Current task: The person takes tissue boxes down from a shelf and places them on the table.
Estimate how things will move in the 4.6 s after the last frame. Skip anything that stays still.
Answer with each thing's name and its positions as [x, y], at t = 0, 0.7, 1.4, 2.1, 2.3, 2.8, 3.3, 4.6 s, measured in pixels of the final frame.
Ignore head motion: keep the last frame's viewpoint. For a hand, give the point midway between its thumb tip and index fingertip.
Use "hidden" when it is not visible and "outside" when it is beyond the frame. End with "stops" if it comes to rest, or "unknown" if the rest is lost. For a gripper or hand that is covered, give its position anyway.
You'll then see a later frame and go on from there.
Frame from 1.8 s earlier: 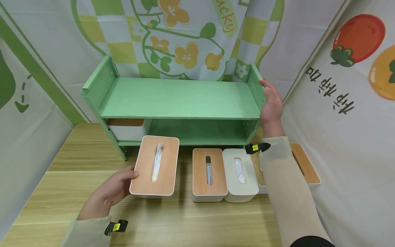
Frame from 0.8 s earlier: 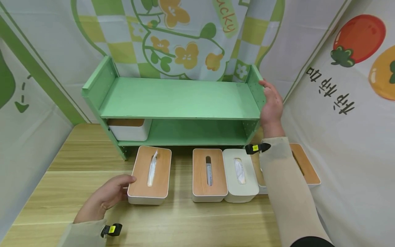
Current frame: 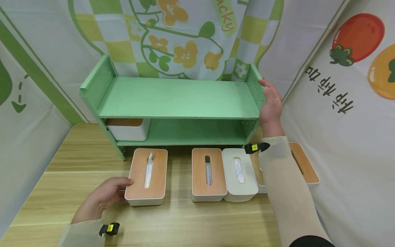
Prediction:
white tissue box with wooden lid: [147, 176] [151, 176] [165, 174] [174, 173] stops
left hand: [133, 181] [135, 180] [149, 177] [158, 177] [159, 177] [159, 178] [158, 176] [138, 129]

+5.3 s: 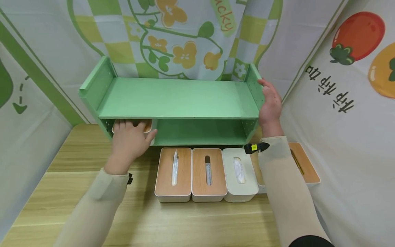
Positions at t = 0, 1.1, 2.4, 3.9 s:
white tissue box with wooden lid: [133, 128] [137, 137] [136, 140] [136, 141]
left hand: [148, 127] [149, 135] [116, 139] [118, 135]

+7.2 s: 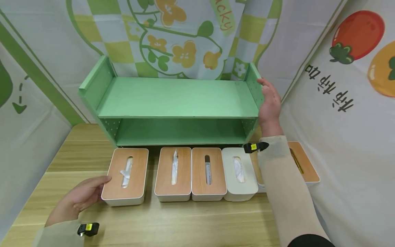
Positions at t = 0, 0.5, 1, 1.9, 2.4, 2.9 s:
white tissue box with wooden lid: [126, 176] [129, 176] [135, 173] [140, 173] stops
left hand: [113, 178] [113, 178] [118, 173] [131, 168] [165, 181] [165, 183]

